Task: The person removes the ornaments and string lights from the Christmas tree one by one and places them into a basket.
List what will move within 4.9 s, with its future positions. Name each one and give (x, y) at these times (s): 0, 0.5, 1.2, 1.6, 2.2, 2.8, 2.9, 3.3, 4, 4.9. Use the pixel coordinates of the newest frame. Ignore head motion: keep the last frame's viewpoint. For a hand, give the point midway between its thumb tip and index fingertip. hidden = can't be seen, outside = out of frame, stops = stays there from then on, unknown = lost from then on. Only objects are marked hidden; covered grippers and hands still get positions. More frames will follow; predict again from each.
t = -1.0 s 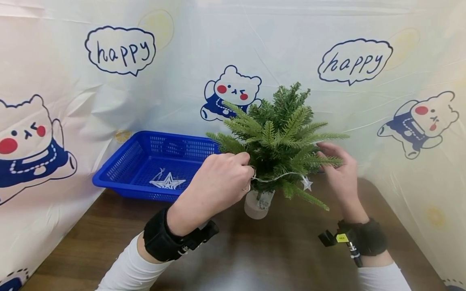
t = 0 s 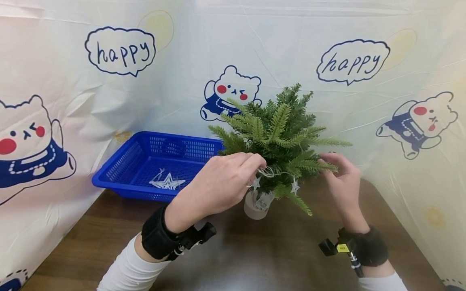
star string lights: (267, 175) (264, 177) (262, 180) (263, 189) (264, 185) (262, 179) (261, 175) (259, 175) (259, 176) (260, 172)
left hand: (250, 168) (248, 167) (251, 177) (247, 197) (245, 188) (261, 180) (260, 181) (256, 175) (246, 168) (250, 170)
right hand: (317, 162) (315, 161) (317, 165) (315, 163) (314, 163) (314, 166) (314, 168) (313, 170) (311, 174) (332, 155)

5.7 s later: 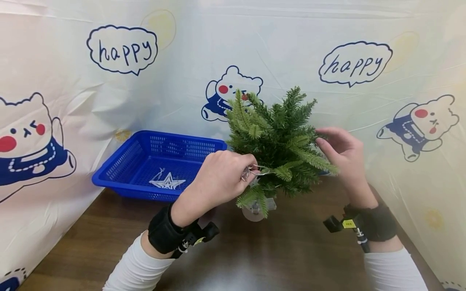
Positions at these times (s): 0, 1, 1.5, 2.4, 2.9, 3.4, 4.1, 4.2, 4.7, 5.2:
star string lights: (256, 171) (247, 167) (248, 171) (251, 172) (251, 172) (256, 179) (264, 179) (264, 179) (264, 180) (260, 175)
left hand: (249, 172) (241, 171) (239, 170) (239, 172) (236, 172) (243, 180) (244, 174) (247, 172) (252, 177) (244, 172)
right hand: (312, 136) (313, 143) (312, 143) (306, 146) (305, 147) (312, 147) (319, 129) (316, 127) (311, 130) (315, 138)

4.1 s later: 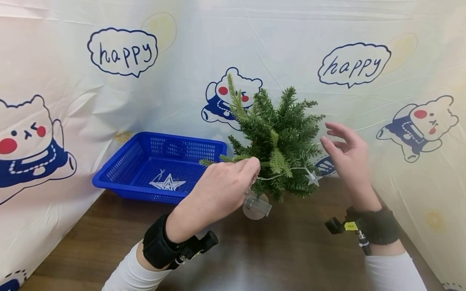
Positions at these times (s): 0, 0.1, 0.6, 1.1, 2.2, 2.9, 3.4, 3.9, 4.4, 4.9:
left hand: (243, 174) (246, 173) (250, 178) (243, 173) (242, 174) (245, 159) (256, 172) (257, 171) (261, 173) (261, 168)
right hand: (318, 130) (315, 128) (310, 131) (314, 138) (313, 147) (312, 148) (312, 150) (315, 147) (341, 142) (331, 157)

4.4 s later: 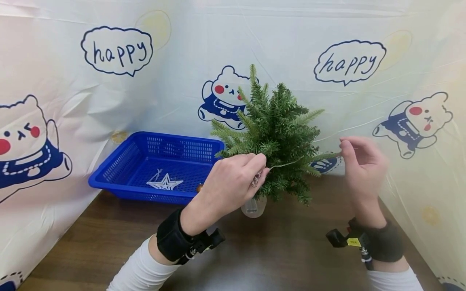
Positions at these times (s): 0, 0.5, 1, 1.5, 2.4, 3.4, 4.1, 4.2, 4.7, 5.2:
left hand: (256, 172) (256, 167) (247, 162) (249, 158) (255, 170) (260, 170) (256, 172) (256, 171) (252, 166) (250, 163)
right hand: (336, 140) (326, 155) (326, 167) (322, 175) (315, 182) (305, 187) (338, 152) (338, 151) (321, 146) (323, 155)

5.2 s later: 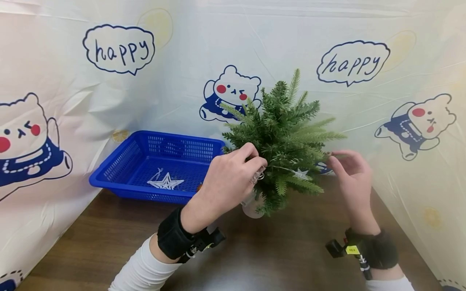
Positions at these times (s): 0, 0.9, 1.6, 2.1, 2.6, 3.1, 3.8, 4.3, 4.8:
star string lights: (263, 173) (255, 169) (260, 177) (260, 180) (258, 178) (254, 181) (251, 181) (249, 197) (246, 211)
left hand: (252, 164) (246, 161) (259, 170) (263, 171) (250, 162) (244, 166) (231, 165) (227, 192) (233, 204)
right hand: (325, 156) (323, 170) (318, 174) (317, 175) (313, 179) (309, 182) (309, 183) (307, 184) (302, 186)

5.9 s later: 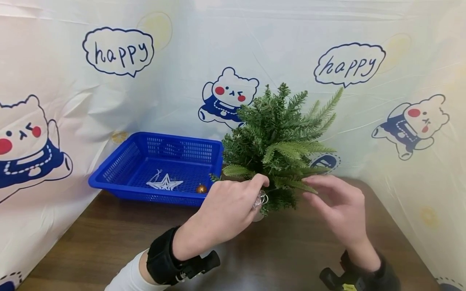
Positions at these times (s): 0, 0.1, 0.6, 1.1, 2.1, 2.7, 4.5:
star string lights: (261, 200) (262, 202) (262, 204) (258, 202) (242, 190) (236, 187) (256, 205)
left hand: (256, 191) (257, 194) (257, 199) (253, 198) (237, 187) (235, 184) (247, 194)
right hand: (303, 190) (307, 189) (319, 155) (300, 152) (303, 161) (302, 168) (297, 172)

